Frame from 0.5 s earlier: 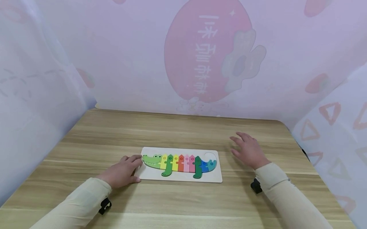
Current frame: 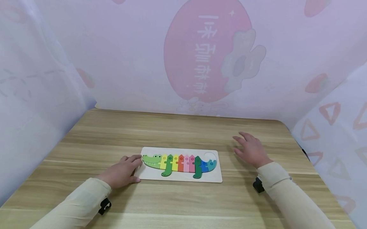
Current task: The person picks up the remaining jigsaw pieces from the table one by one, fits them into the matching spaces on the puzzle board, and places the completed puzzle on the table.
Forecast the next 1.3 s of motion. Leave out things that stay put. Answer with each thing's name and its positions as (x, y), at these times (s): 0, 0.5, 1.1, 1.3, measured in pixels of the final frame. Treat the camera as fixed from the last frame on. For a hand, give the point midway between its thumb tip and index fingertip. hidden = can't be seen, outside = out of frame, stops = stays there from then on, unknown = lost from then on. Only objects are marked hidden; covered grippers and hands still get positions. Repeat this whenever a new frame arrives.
right hand: (227, 143) (229, 142) (235, 143) (236, 142)

